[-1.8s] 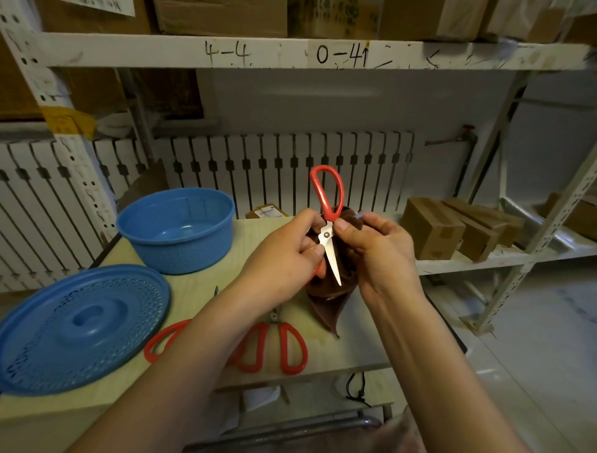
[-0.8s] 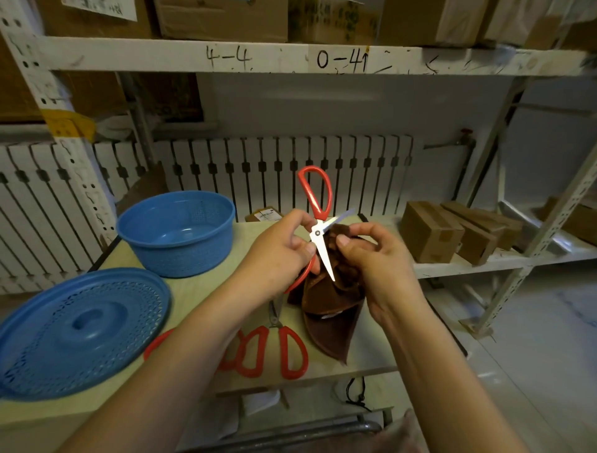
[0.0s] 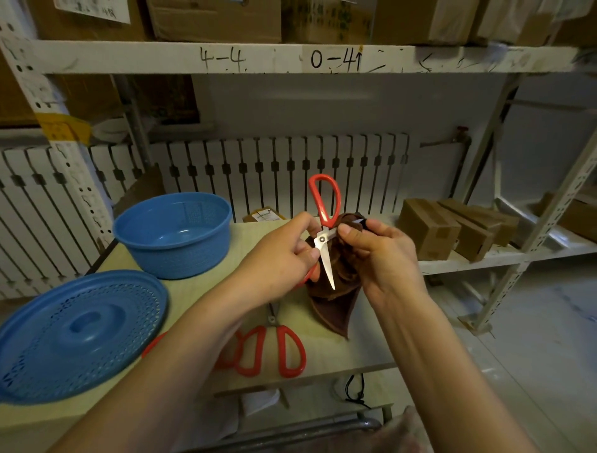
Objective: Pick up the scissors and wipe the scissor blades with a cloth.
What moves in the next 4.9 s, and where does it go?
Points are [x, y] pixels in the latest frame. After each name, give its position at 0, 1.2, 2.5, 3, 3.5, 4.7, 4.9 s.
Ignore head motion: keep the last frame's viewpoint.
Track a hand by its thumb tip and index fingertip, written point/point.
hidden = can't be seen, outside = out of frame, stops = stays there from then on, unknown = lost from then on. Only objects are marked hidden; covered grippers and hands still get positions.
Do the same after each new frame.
red-handled scissors: [323, 235] [320, 237] [310, 220] [334, 230] [331, 235] [320, 240] [306, 240]
brown cloth: [336, 285] [325, 295] [341, 276] [347, 292] [351, 276] [340, 277] [338, 271]
left hand: [319, 248]/[327, 239] [318, 247]/[323, 237] [310, 229]/[316, 216] [335, 239]/[342, 227] [328, 244]/[335, 235] [316, 249]/[323, 241] [302, 248]/[313, 240]
right hand: [338, 231]/[358, 214] [324, 237]/[343, 219] [350, 224]/[358, 212] [337, 236]/[349, 227] [342, 228]/[366, 215] [336, 233]/[355, 218] [349, 227]/[365, 216]

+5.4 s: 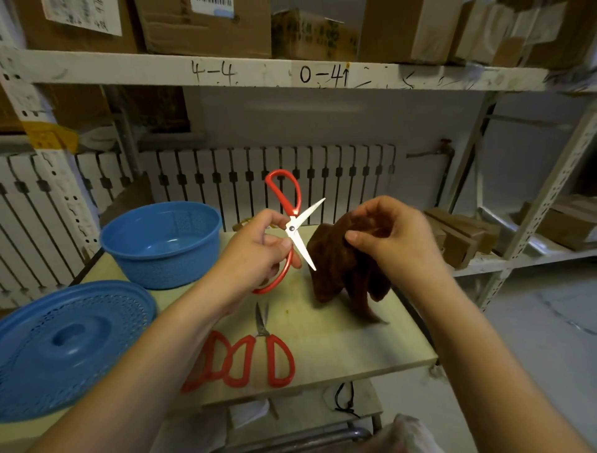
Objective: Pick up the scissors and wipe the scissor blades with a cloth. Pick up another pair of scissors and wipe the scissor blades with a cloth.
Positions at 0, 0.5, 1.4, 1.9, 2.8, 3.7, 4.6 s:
red-handled scissors: [291, 227] [280, 231] [226, 218] [206, 226] [276, 229] [322, 243] [318, 249]
brown cloth: [345, 263] [338, 313] [342, 299] stops
left hand: [290, 237]/[297, 226] [285, 246]/[287, 231] [228, 236]/[247, 220] [188, 196]/[222, 226] [260, 216]/[266, 234] [293, 255]/[288, 249] [252, 322]/[250, 317]
right hand: [349, 231]/[351, 214] [323, 271]/[326, 271] [231, 222]/[231, 199] [220, 239]/[214, 218] [273, 244]/[281, 210] [324, 247]/[330, 246] [283, 327]/[288, 332]

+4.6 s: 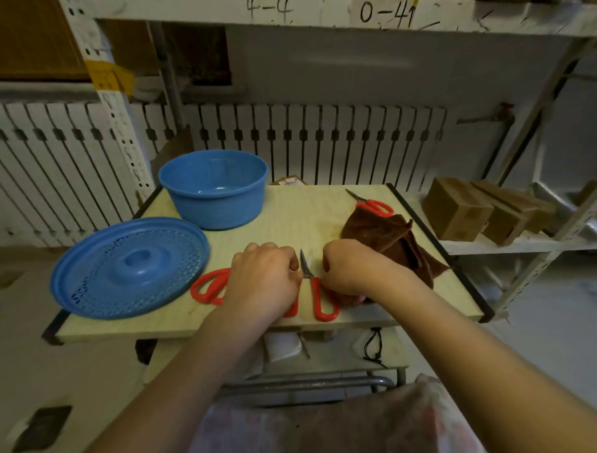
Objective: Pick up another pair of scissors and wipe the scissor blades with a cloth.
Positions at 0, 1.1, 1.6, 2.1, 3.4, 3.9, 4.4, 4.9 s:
brown cloth: [392, 245] [392, 245] [392, 245] [392, 245] [393, 251] [401, 242] [391, 233] [384, 235]
red-handled scissors: [310, 283] [321, 222] [318, 207] [306, 206] [335, 192] [331, 188] [322, 172] [321, 163]
left hand: [302, 261]/[299, 257] [301, 237]/[271, 220] [289, 208]/[307, 209] [317, 214]/[315, 202] [341, 203]/[346, 190] [338, 199]/[341, 188] [328, 183]/[329, 173] [328, 174]/[330, 163]
right hand: [330, 270]/[335, 274] [339, 231]/[330, 225] [335, 223]/[329, 211] [327, 227]/[322, 211] [394, 233]/[390, 221] [400, 211]/[389, 185] [400, 182]/[394, 173] [392, 190]/[387, 168]

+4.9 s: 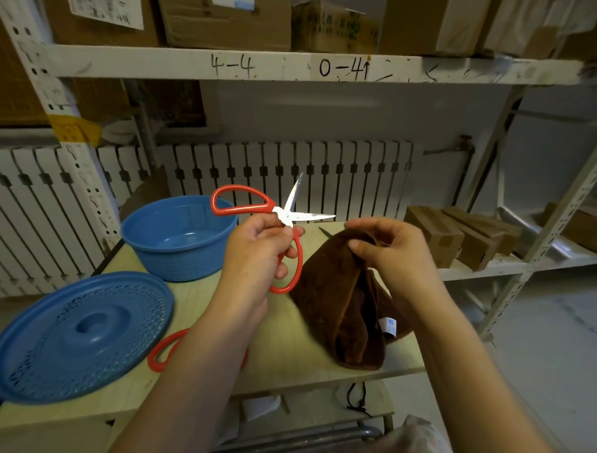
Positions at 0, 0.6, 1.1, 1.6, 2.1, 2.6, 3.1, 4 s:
brown cloth: [342, 297] [336, 301] [319, 310] [313, 312] [317, 312] [314, 306] [311, 308] [319, 313]
red-handled scissors: [282, 218] [283, 225] [292, 242] [294, 245] [297, 248] [291, 244] [291, 237] [290, 238]
left hand: [289, 229]/[290, 218] [289, 238]/[292, 226] [301, 253]/[305, 243] [295, 248]/[309, 252] [297, 254]/[311, 259] [291, 250]/[305, 254] [290, 242]/[302, 247] [289, 239]/[300, 243]
right hand: [353, 242]/[346, 222] [353, 238]/[358, 234] [324, 246]/[331, 242] [315, 253]/[322, 249] [307, 254]/[304, 253] [297, 253]/[303, 254] [297, 240]/[296, 239] [316, 251]/[321, 242]

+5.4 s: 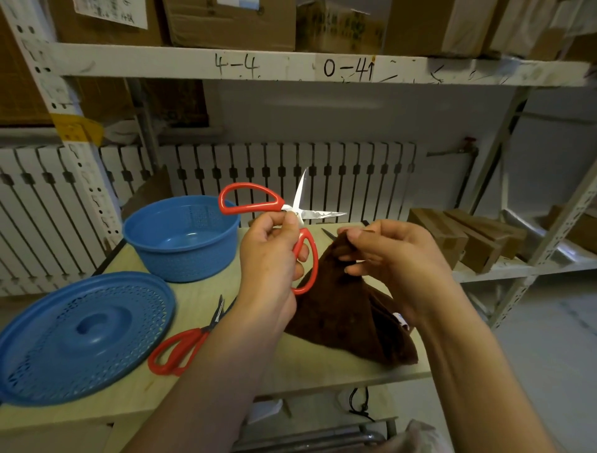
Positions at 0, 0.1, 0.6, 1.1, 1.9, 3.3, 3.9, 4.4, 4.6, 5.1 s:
brown cloth: [343, 304] [343, 304] [333, 299] [326, 286] [335, 321] [334, 330] [329, 333] [332, 319] [325, 334] [327, 327]
red-handled scissors: [292, 212] [289, 212] [290, 215] [301, 231] [300, 241] [302, 243] [301, 245] [297, 248] [298, 247] [294, 252]
left hand: [293, 213]/[300, 215] [289, 212]/[297, 215] [289, 216]/[300, 218] [301, 236]/[317, 239] [299, 245]/[312, 248] [302, 247]/[313, 251] [302, 248]/[312, 253] [295, 252]/[306, 260] [298, 252]/[310, 257] [293, 257]/[304, 265]
right hand: [348, 234]/[351, 244] [352, 233]/[356, 241] [345, 240]/[349, 228] [324, 237]/[329, 238] [327, 234]/[333, 238] [321, 237]/[325, 245] [314, 241]/[319, 250] [328, 240]/[334, 249] [311, 245]/[316, 255] [326, 246]/[332, 254]

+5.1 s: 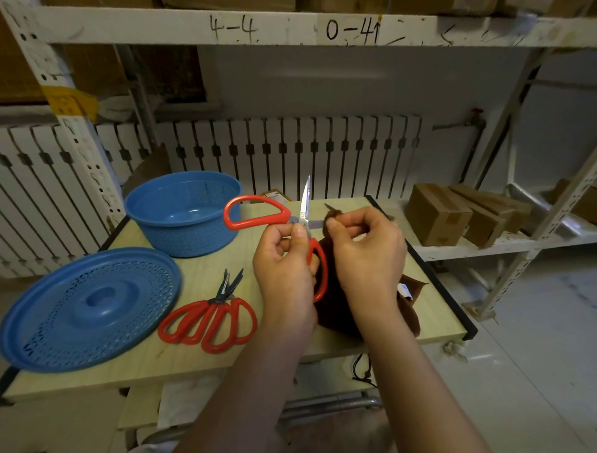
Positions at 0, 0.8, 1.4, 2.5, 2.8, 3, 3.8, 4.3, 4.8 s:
brown cloth: [333, 294] [344, 285] [347, 269] [339, 281] [334, 298] [335, 296] [334, 301] [338, 287] [340, 279]
red-handled scissors: [299, 221] [284, 212] [284, 192] [300, 205] [308, 214] [306, 218] [308, 218] [300, 218] [287, 213]
left hand: [298, 227]/[310, 234] [284, 215]/[292, 213] [285, 194]/[292, 192] [300, 208]/[313, 214] [309, 219]/[321, 223] [303, 223]/[315, 230] [305, 223]/[317, 230] [296, 222]/[308, 230] [285, 215]/[296, 220]
right hand: [331, 215]/[338, 223] [360, 216]/[362, 219] [355, 216]/[365, 206] [335, 221]/[338, 213] [325, 213]/[327, 210] [330, 212]/[334, 211] [326, 216]/[325, 216] [345, 213]/[346, 214] [349, 214]/[359, 208]

